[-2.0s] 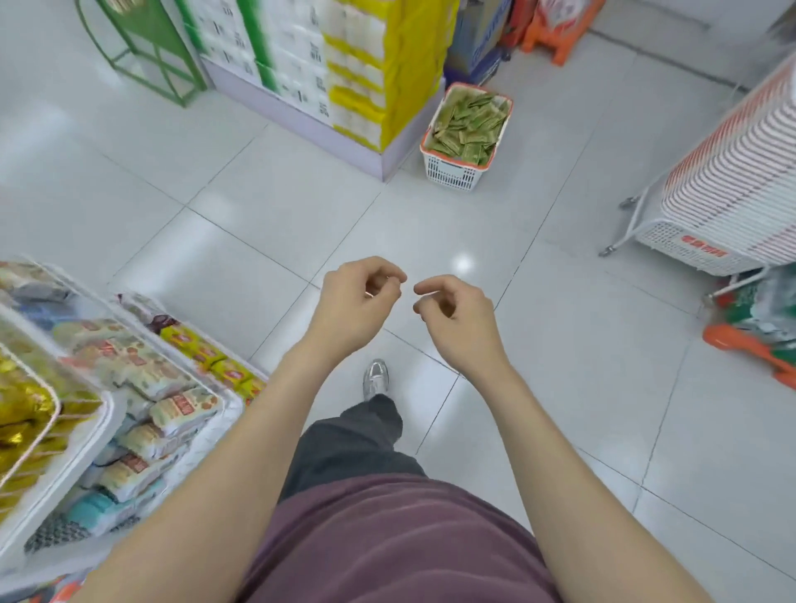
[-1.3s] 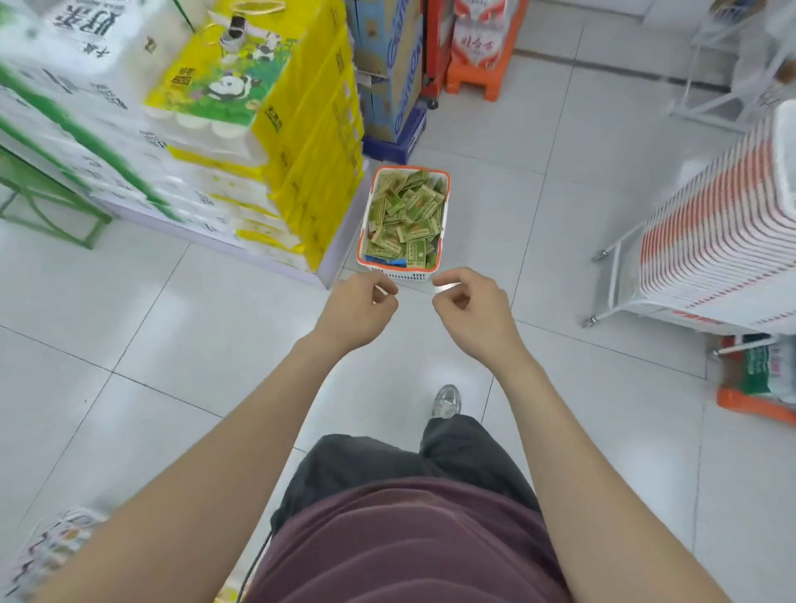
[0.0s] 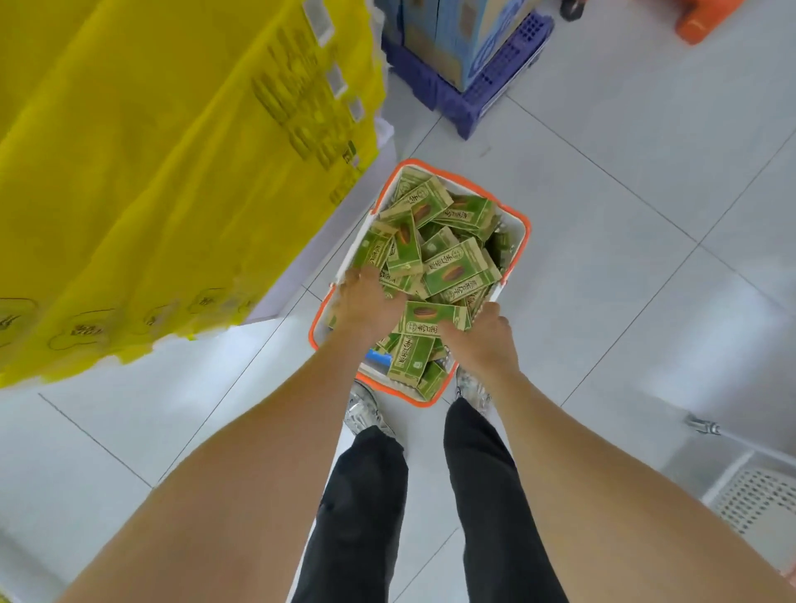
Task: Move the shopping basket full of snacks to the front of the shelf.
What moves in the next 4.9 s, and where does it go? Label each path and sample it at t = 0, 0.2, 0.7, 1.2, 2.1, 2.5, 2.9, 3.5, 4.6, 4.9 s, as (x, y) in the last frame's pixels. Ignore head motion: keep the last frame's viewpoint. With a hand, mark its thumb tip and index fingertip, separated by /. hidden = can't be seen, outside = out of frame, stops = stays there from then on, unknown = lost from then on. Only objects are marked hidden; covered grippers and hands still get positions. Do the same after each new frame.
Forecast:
white shopping basket with orange handles: (420, 281) (420, 281) (425, 280) (428, 312) outside outside outside outside outside outside
left hand: (407, 293)/(376, 276) (414, 288)/(367, 254) (417, 274)/(363, 228) (416, 309)/(351, 244) outside outside outside outside outside outside
right hand: (440, 319)/(477, 310) (442, 311)/(496, 302) (432, 294)/(498, 289) (430, 328)/(515, 284) outside outside outside outside outside outside

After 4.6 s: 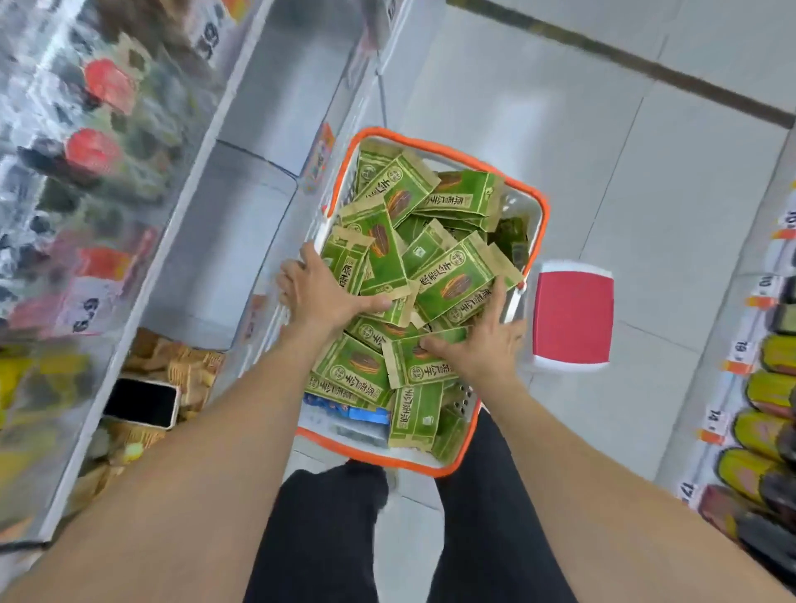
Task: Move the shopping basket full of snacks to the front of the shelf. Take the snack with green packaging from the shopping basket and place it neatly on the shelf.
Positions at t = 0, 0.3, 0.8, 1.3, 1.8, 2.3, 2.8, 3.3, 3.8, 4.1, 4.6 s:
white shopping basket with orange handles: (417, 298) (427, 264) (428, 255) (418, 269) stops
left hand: (393, 297)/(307, 243) (408, 268)/(350, 235) (406, 256)/(362, 223) (422, 184)/(413, 183) (317, 94)/(315, 101) (265, 21)/(275, 52) (301, 153)/(308, 161) (378, 268)/(370, 256) (368, 264)/(359, 258) (379, 284)/(371, 268) (373, 274)/(364, 258)
right hand: (417, 336)/(505, 272) (434, 299)/(486, 251) (431, 290)/(470, 251) (461, 216)/(460, 210) (395, 101)/(383, 76) (348, 56)/(324, 41) (366, 132)/(341, 137) (401, 241)/(362, 244) (368, 250)/(360, 248) (388, 244)/(380, 248) (387, 252)/(366, 242)

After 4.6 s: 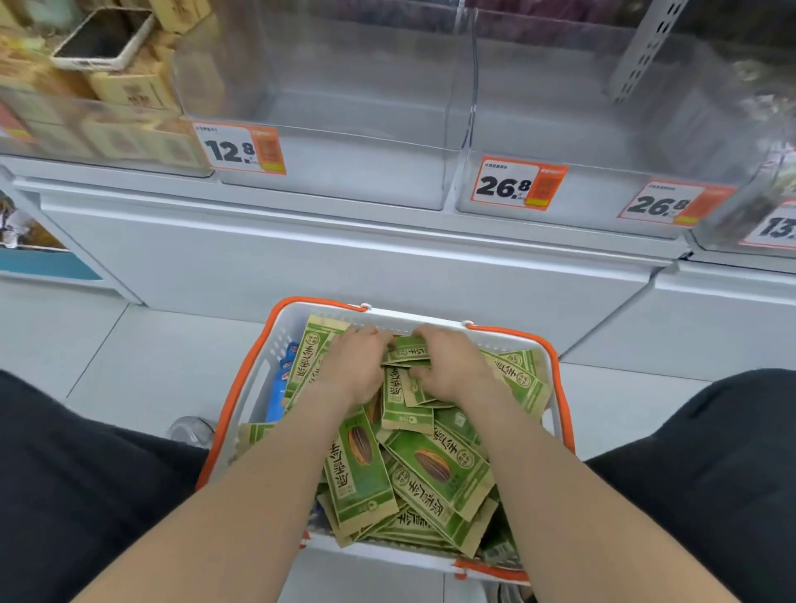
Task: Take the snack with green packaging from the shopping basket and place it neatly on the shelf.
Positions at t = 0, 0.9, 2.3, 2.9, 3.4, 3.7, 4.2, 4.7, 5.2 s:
green sunflower seed packet: (408, 351) (366, 295) (314, 51) (289, 35) (285, 34) (282, 32) (279, 28) (271, 15) (271, 15)
green sunflower seed packet: (358, 470) (358, 470) (358, 470) (358, 470) (358, 470) (358, 470) (358, 470) (358, 470) (295, 415)
left hand: (370, 358)/(391, 340) (347, 300)/(342, 306) (244, 71)/(250, 100) (268, 95)/(247, 126) (268, 96)/(253, 127) (266, 97)/(254, 125) (268, 93)/(252, 127) (253, 140)/(243, 100) (226, 280)/(242, 289)
right hand: (411, 370)/(416, 335) (408, 286)/(419, 286) (335, 17)/(336, 66) (306, 36)/(316, 30) (301, 47)/(319, 49) (300, 33)/(316, 47) (303, 43)/(317, 50) (286, 108)/(281, 108) (297, 427)/(272, 359)

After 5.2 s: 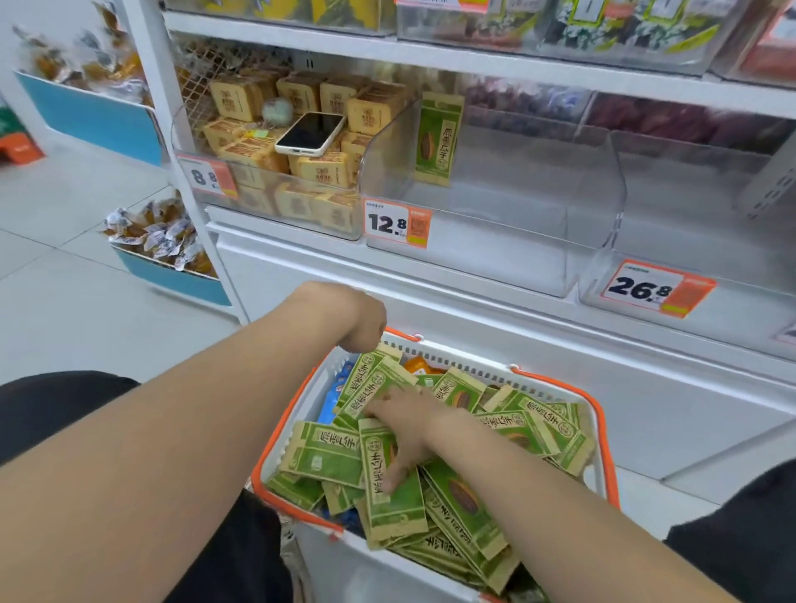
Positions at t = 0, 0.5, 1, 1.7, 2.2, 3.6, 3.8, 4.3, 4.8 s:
green sunflower seed packet: (392, 479) (381, 403) (415, 299) (453, 192) (449, 160) (431, 130) (430, 126) (428, 124) (426, 115)
left hand: (361, 334)/(367, 343) (358, 316)/(377, 310) (406, 219)/(369, 255) (430, 162)/(419, 207) (409, 178)/(413, 186) (421, 190)/(410, 206) (420, 190)/(409, 206) (421, 191)/(412, 208) (420, 184)/(407, 199)
right hand: (388, 492)/(370, 414) (383, 390)/(396, 369) (430, 300)/(428, 280) (465, 148)/(471, 189) (453, 148)/(461, 155) (440, 175)/(440, 154) (435, 176)/(432, 155) (437, 167)/(437, 145) (439, 163)/(439, 168)

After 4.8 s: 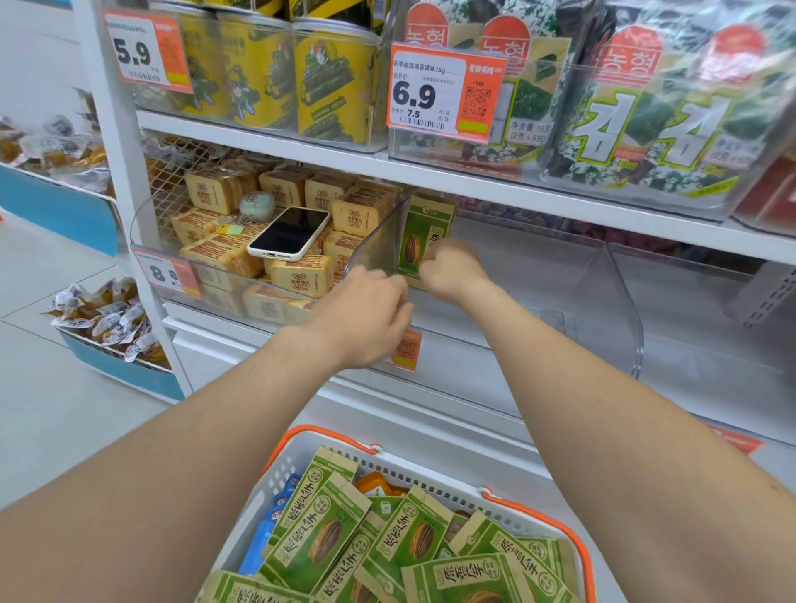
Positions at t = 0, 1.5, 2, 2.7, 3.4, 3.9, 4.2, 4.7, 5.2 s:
green sunflower seed packet: (315, 532) (302, 470) (357, 383) (432, 258) (421, 250) (419, 243) stops
green sunflower seed packet: (306, 492) (306, 492) (306, 492) (306, 492) (306, 492) (306, 492) (306, 492) (306, 492) (280, 530)
left hand: (411, 301)/(395, 316) (302, 394)/(305, 394) (361, 300)/(335, 340) (389, 279)/(391, 295) (394, 301)/(380, 331) (385, 304)/(392, 304) (331, 345)/(317, 345) (304, 396)/(297, 399) (323, 390)/(321, 392)
right hand: (431, 270)/(430, 274) (305, 509)/(336, 456) (344, 354)/(381, 353) (451, 237)/(466, 243) (434, 248)/(451, 240) (408, 242)/(420, 268) (339, 305)/(371, 316) (324, 520)/(315, 483) (302, 548)/(273, 483)

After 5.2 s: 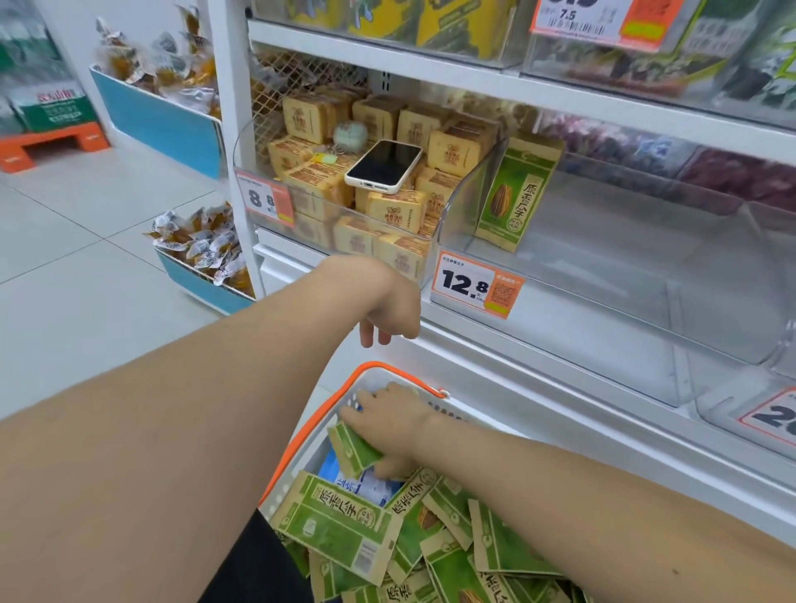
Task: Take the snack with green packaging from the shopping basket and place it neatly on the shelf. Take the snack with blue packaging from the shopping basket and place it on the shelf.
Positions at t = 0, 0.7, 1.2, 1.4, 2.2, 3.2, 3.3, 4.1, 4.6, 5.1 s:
green sunflower seed packet: (356, 448) (428, 321) (519, 234) (537, 197) (512, 200) stops
blue snack pouch: (361, 481) (361, 481) (361, 481) (361, 481) (361, 481) (361, 481) (361, 481) (362, 460) (411, 434) (583, 335)
left hand: (414, 324)/(406, 327) (453, 222)/(412, 259) (465, 128)/(461, 190) (482, 173)/(497, 168) (476, 234)/(485, 261) (381, 323)/(400, 335) (385, 330)/(395, 340) (420, 324)/(420, 327) (429, 320)/(446, 323) (596, 351)/(574, 333)
right hand: (374, 467)/(350, 407) (462, 259)/(460, 286) (516, 177)/(512, 233) (565, 159)/(553, 197) (531, 206)/(555, 199) (413, 362)/(423, 362) (418, 401)/(430, 403) (350, 484)/(342, 452) (412, 407)/(409, 384) (555, 253)/(564, 282)

